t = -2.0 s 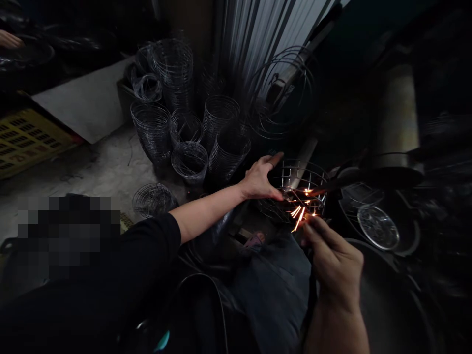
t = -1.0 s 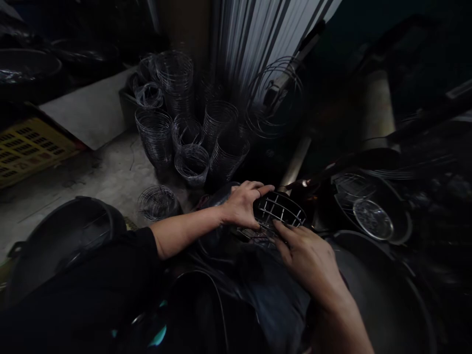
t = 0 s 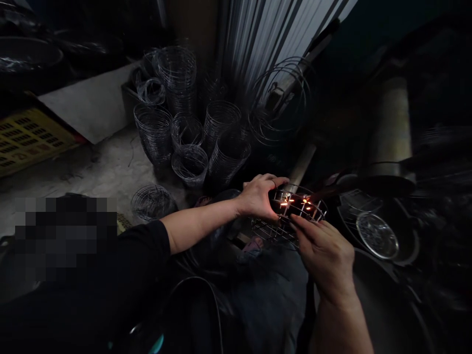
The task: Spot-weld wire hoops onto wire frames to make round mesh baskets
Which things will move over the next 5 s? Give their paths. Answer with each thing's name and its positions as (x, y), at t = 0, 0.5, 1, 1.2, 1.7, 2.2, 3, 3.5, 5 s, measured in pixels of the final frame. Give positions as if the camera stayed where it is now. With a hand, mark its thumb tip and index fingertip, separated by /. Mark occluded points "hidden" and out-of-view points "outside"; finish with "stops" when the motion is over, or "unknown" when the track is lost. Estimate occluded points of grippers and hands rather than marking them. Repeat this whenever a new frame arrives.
round wire mesh basket: (294, 211) (292, 205) (291, 199) (290, 197) (270, 226) (272, 233) (292, 213) (293, 213) (306, 196)
left hand: (282, 221)/(289, 182) (284, 209)/(292, 172) (286, 206)/(288, 161) (271, 213)/(264, 165) (249, 244)/(259, 189) (258, 255)/(267, 201) (278, 225)/(287, 180) (280, 224)/(288, 179) (290, 203)/(281, 183)
right hand: (296, 224)/(290, 217) (313, 214)/(314, 203) (283, 239)/(284, 226) (272, 253)/(275, 233) (260, 262)/(254, 259) (273, 254)/(266, 244) (293, 226)/(288, 219) (297, 223)/(290, 216) (281, 321)/(266, 310)

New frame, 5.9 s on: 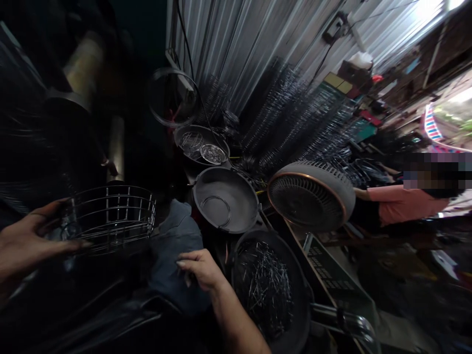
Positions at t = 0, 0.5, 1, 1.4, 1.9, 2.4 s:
round wire mesh basket: (109, 217) (97, 221) (105, 224) (115, 219) (96, 206) (97, 197)
left hand: (91, 225)/(65, 200) (81, 225)/(48, 201) (82, 225)/(65, 201) (103, 242)/(89, 193) (97, 226)/(80, 183) (95, 216)/(77, 175)
right hand: (176, 265)/(173, 266) (176, 265)/(177, 265) (180, 279)/(178, 268) (110, 254)/(109, 247) (96, 221)/(95, 216) (100, 211)/(91, 209)

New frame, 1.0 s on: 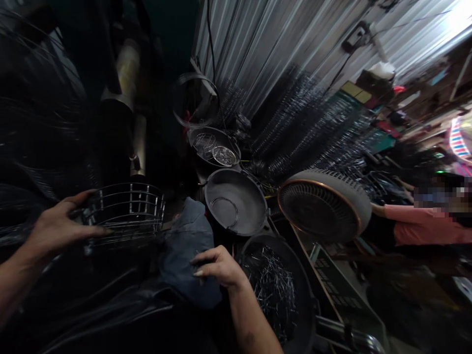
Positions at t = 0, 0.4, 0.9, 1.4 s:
round wire mesh basket: (123, 214) (134, 210) (119, 196) (121, 188)
left hand: (104, 213)/(90, 190) (123, 230)/(112, 184) (119, 215)/(106, 174) (118, 205)/(103, 166)
right hand: (193, 271)/(189, 261) (134, 241)/(132, 235) (120, 210)/(119, 205) (124, 201)/(115, 198)

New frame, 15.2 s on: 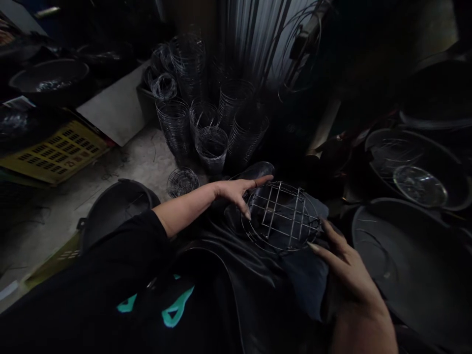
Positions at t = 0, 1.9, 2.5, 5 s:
round wire mesh basket: (282, 216) (286, 215) (287, 218) (280, 198)
thin wire hoop: hidden (308, 195) (287, 221) hidden
left hand: (248, 216)/(273, 177) (256, 168)/(259, 152) (266, 189)/(278, 174) (142, 213)/(139, 211)
right hand: (310, 241)/(317, 220) (337, 215)/(348, 203) (324, 235)/(325, 221) unknown

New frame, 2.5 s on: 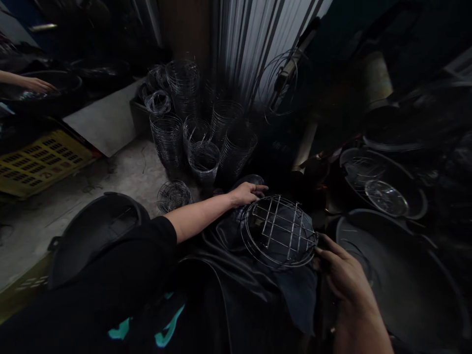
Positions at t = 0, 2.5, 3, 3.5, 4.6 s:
round wire mesh basket: (279, 231) (271, 211) (271, 211) (271, 211) (277, 223)
left hand: (258, 202)/(268, 188) (130, 228)/(126, 227) unknown

